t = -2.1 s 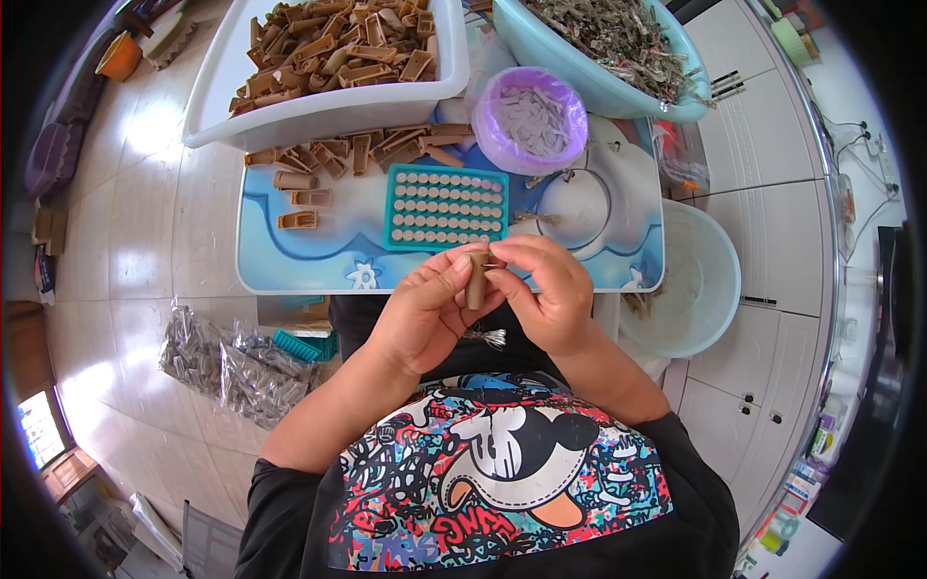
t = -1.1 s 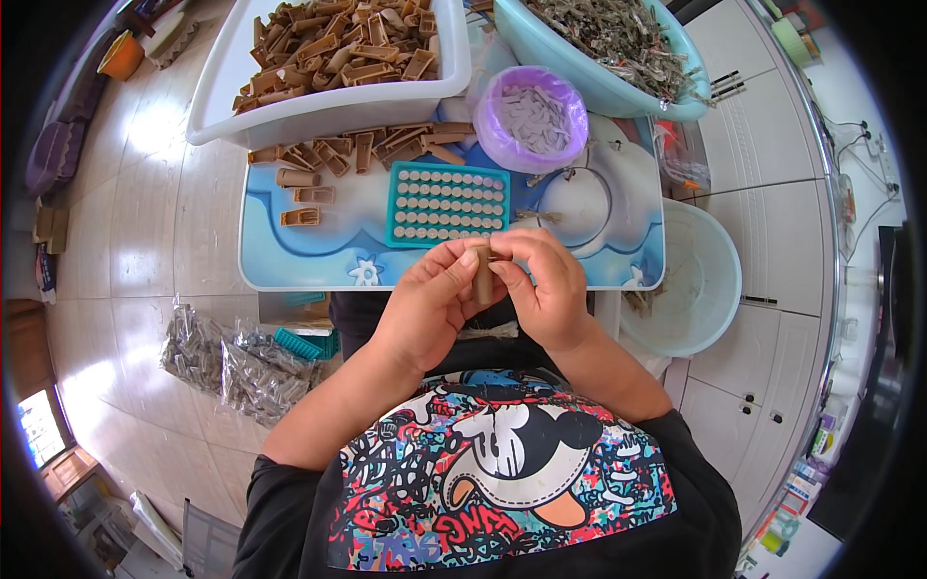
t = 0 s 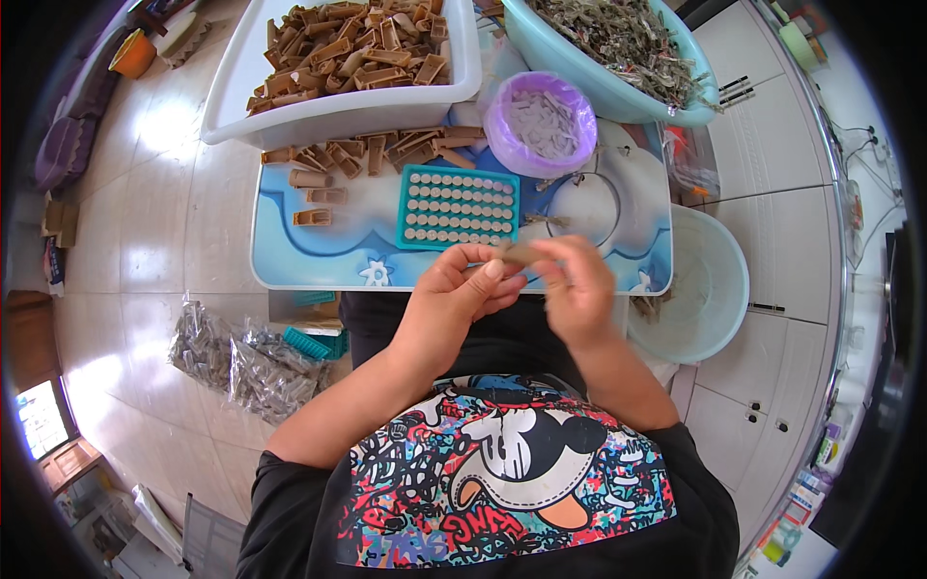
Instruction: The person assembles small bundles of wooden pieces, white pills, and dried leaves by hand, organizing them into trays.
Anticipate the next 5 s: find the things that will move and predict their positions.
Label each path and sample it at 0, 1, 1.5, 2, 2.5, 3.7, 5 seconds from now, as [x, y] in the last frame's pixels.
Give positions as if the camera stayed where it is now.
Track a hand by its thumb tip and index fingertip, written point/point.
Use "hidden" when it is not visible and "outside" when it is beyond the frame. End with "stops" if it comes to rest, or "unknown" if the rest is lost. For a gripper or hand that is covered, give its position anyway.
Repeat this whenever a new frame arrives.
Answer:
open brown plastic casing half: [326, 195] [336, 194] hidden hidden hidden [452, 277] [481, 277]
thin wire light bundle: [546, 220] [552, 221] [582, 239] [519, 285] [519, 274] [476, 300] [451, 345]
left hand: [494, 262]/[500, 257] [339, 195]/[333, 185] [431, 259]/[445, 231] [513, 287]/[509, 275] [520, 296]/[517, 283] [438, 236]/[455, 214] [471, 252]/[489, 228]
right hand: [539, 260]/[544, 243] [573, 229]/[575, 212] [586, 258]/[586, 237] [541, 293]/[535, 283] [540, 271]/[538, 257] [529, 268]/[531, 263] [493, 255]/[493, 244]

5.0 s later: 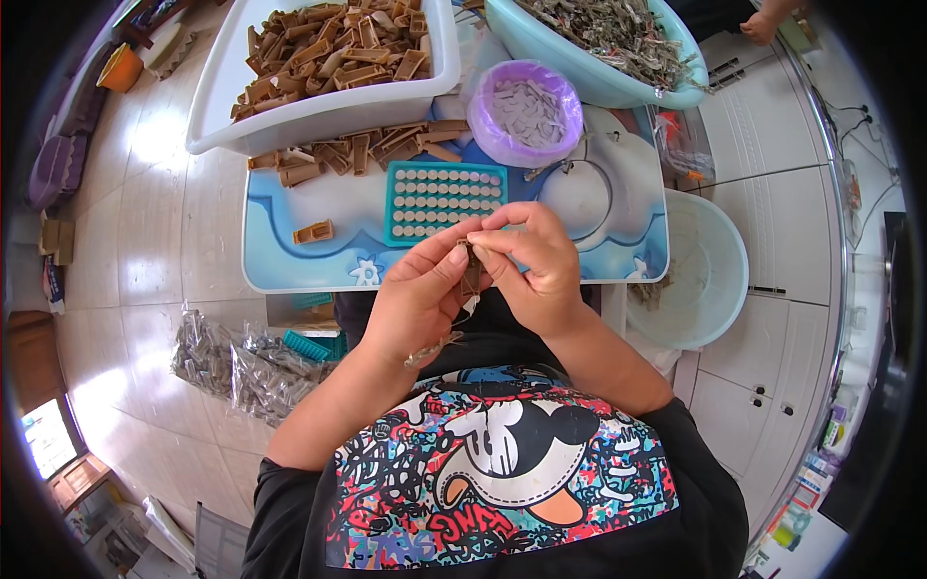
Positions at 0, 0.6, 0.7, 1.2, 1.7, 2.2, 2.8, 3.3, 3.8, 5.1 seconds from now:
open brown plastic casing half: [469, 271] [442, 249] [443, 249] [446, 254] [448, 272] stops
thin wire light bundle: [442, 342] [464, 336] [464, 336] [453, 324] stops
left hand: [458, 247]/[477, 221] [425, 233]/[432, 214] [428, 232]/[434, 214] [435, 242]/[444, 221] [434, 257]/[445, 238] [441, 255]/[448, 246] stops
right hand: [481, 248]/[480, 237] [465, 289]/[476, 272] [459, 293]/[469, 274] [451, 293]/[453, 278] [467, 286]/[462, 269] [490, 240]/[496, 237] [481, 240]/[484, 230] [480, 243]/[484, 235] [463, 257]/[472, 252] [464, 260]/[465, 252]

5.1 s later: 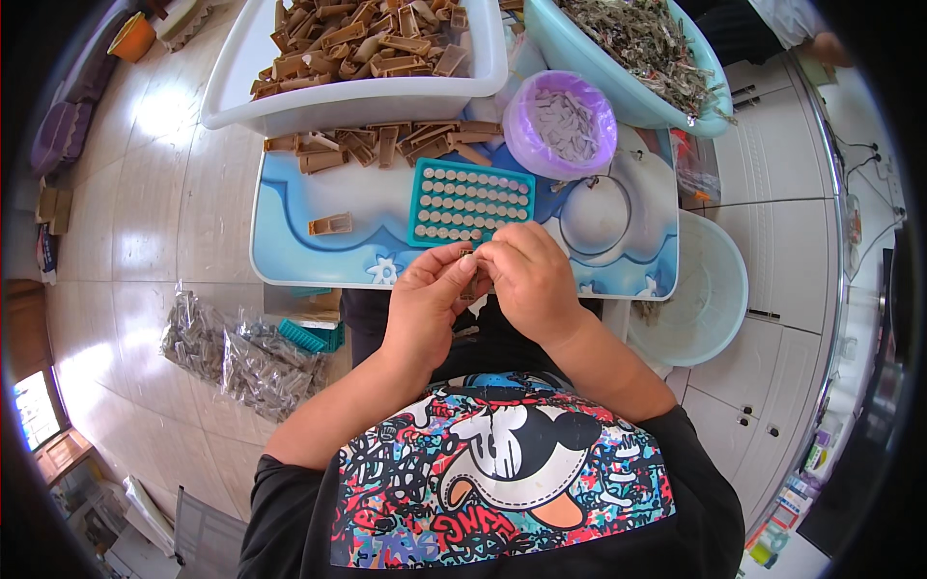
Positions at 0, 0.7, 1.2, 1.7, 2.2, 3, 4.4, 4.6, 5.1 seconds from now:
open brown plastic casing half: [475, 278] [462, 284] [433, 276] [413, 266] [411, 264] [452, 281] [484, 281] [481, 283] [489, 278]
thin wire light bundle: [465, 331] [456, 338] [438, 331] [421, 325] [419, 323] [445, 336] hidden hidden hidden
brown plastic casing cover: [474, 153] [474, 153] [474, 153] hidden hidden [618, 224] [506, 285] [499, 283] [498, 274]
left hand: [462, 254]/[470, 250] [452, 254]/[462, 247] [431, 251]/[439, 239] [407, 244]/[391, 219] [400, 242]/[403, 223] [448, 255]/[454, 246] [446, 227]/[502, 232] [451, 227]/[501, 231] [476, 245]/[501, 235]
right hand: [486, 265]/[489, 257] [474, 278]/[478, 263] [472, 217]/[473, 204] [461, 167]/[461, 150] [450, 160]/[449, 147] [622, 231]/[626, 218] [496, 320]/[517, 246] [492, 319]/[507, 251] [489, 311]/[507, 237]

